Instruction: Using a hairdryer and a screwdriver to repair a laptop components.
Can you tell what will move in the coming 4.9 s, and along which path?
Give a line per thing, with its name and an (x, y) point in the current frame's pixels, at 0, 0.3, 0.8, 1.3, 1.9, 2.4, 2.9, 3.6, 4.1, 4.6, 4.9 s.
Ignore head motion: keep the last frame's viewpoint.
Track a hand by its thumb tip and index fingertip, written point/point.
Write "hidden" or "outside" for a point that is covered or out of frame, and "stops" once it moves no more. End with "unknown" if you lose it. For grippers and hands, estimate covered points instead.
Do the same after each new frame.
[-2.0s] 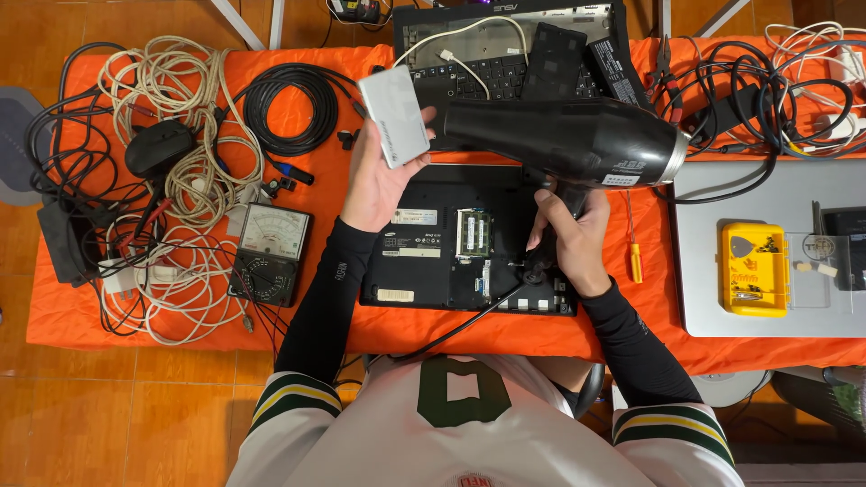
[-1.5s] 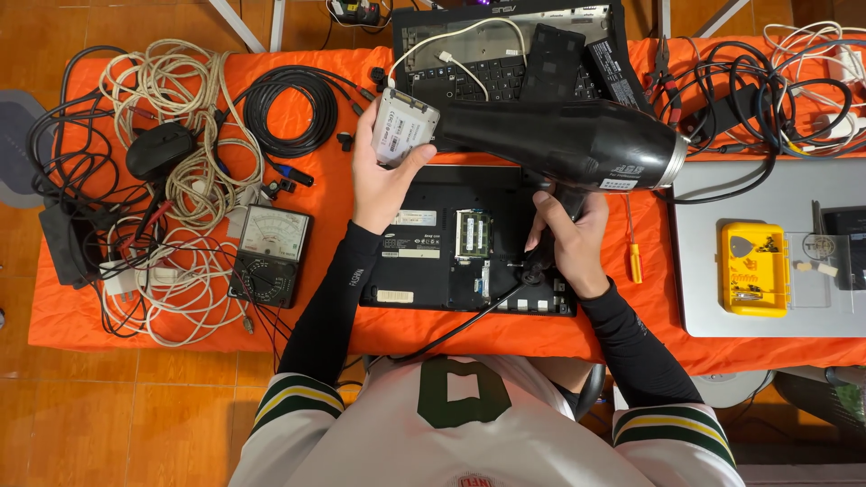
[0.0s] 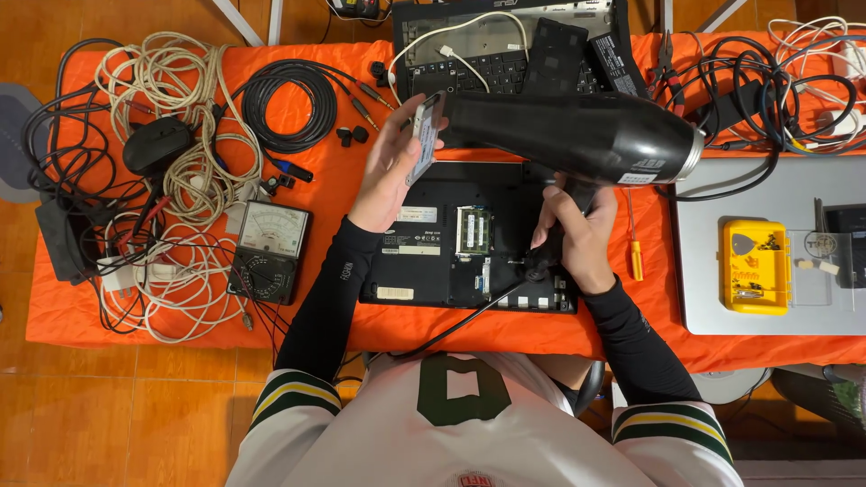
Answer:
silver SSD drive: (425, 137) (428, 136) (434, 140) (431, 140) (426, 138) (427, 138) (424, 136) (419, 130) (392, 109) (381, 107) (387, 117)
left hand: (417, 142)/(421, 101) (425, 150)/(420, 101) (433, 160)/(426, 103) (435, 164)/(424, 99) (433, 163)/(421, 101) (432, 161)/(423, 98) (425, 153)/(423, 96) (421, 145)/(415, 107) (407, 131)/(363, 87) (360, 123)/(371, 77) (349, 121)/(396, 92)

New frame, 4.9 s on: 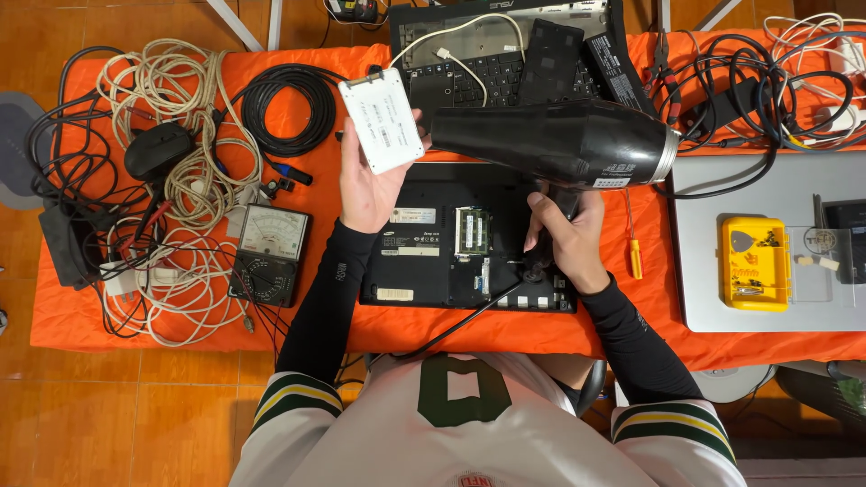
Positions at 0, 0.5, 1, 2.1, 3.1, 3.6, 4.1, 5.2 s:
black hairdryer: (559, 141) (559, 142) (560, 141) (555, 143) (604, 85) (652, 128) (711, 289) (723, 267)
silver SSD drive: (382, 120) (404, 131) (403, 124) (401, 123) hidden hidden (515, 51) (515, 51)
left hand: (345, 125)/(390, 96) (377, 133)/(411, 110) (397, 131)/(390, 90) (400, 138)/(373, 95) (490, 86)/(492, 86) (449, 231)/(439, 193) (446, 247)/(443, 227) (520, 263)/(480, 204)
right hand: (536, 198)/(537, 189) (537, 198)/(538, 192) (536, 197)/(536, 190) (534, 196)/(537, 184) (563, 149)/(565, 142) (620, 187)/(605, 179) (661, 318)/(669, 296) (735, 309)/(746, 256)

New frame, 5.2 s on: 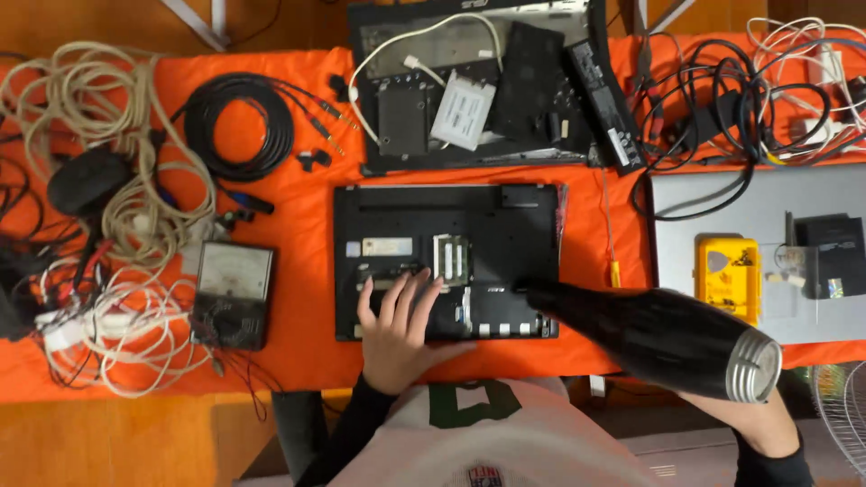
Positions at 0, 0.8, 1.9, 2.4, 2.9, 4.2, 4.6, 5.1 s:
black hairdryer: (656, 334) (647, 359) (632, 335) (635, 337) (625, 341) (609, 342) (605, 343) (636, 327)
left hand: (473, 341)/(433, 282) (483, 356)/(455, 286) (481, 343)/(443, 276) stops
right hand: (667, 376)/(675, 327) (643, 390)/(645, 360) (620, 367)/(623, 344) (621, 366)/(624, 344) (618, 369)/(622, 344) (622, 379)/(625, 350) (619, 384)/(628, 357) (672, 422)/(680, 391)

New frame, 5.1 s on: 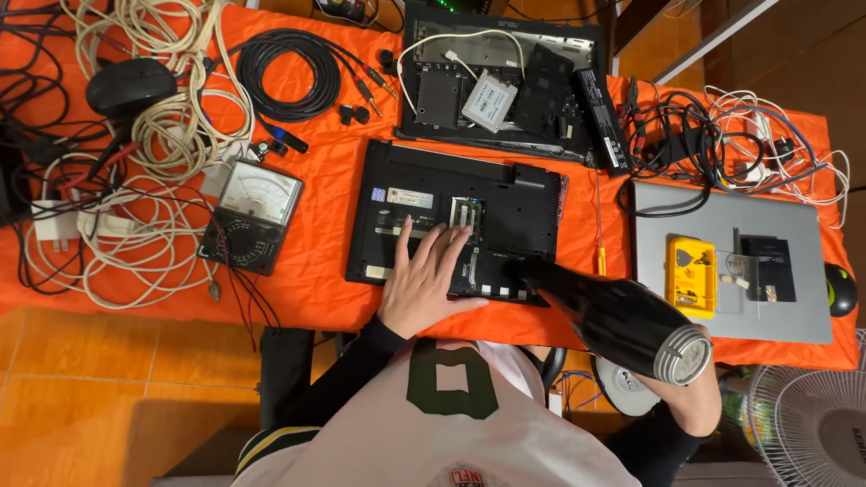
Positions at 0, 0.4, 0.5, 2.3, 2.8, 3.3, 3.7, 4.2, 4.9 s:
black hairdryer: (616, 318) (625, 335) (626, 334) hidden (641, 347) (643, 329) (637, 333) (637, 343) (629, 342)
right hand: (647, 408)/(655, 376) (699, 463)/(705, 430) (699, 477)/(704, 444) unknown

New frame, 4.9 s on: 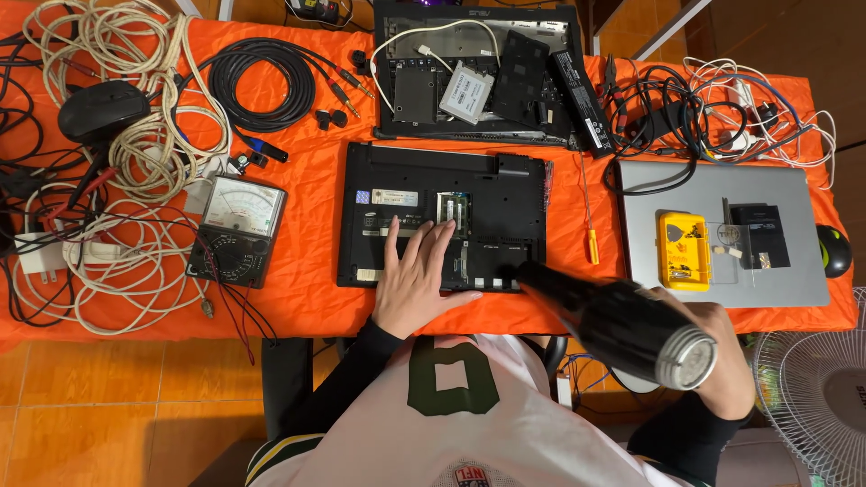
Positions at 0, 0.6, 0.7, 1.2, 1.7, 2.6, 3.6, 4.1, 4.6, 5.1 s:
black hairdryer: (618, 322) (603, 315) (612, 309) (605, 303) (590, 307) (589, 300) (581, 300) (567, 303) (553, 296) (554, 296)
right hand: (647, 344)/(645, 294) (643, 335)/(641, 282) (642, 334)/(643, 282) (640, 332)/(640, 278) (623, 330)/(632, 283) (621, 334)/(625, 274) (612, 325)/(614, 274) (605, 325)/(604, 275) (588, 324)/(587, 272) (589, 326)/(593, 271)

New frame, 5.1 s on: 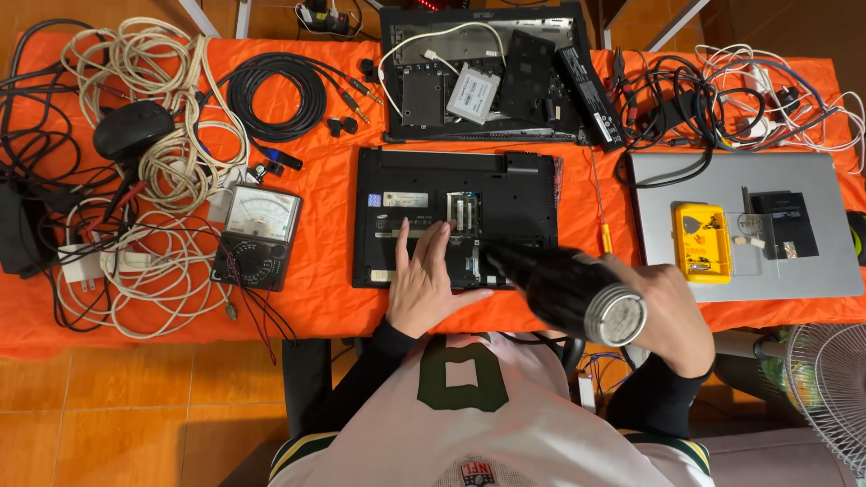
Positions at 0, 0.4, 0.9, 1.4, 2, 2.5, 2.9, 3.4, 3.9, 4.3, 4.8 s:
right hand: (600, 316)/(601, 261) (599, 313)/(597, 264) (608, 312)/(607, 263) (597, 311)/(598, 262) (578, 307)/(583, 269) (583, 313)/(589, 269) (593, 318)/(593, 269) (589, 311)/(590, 264) (593, 316)/(593, 266) (592, 320)/(592, 269) (599, 327)/(600, 269)

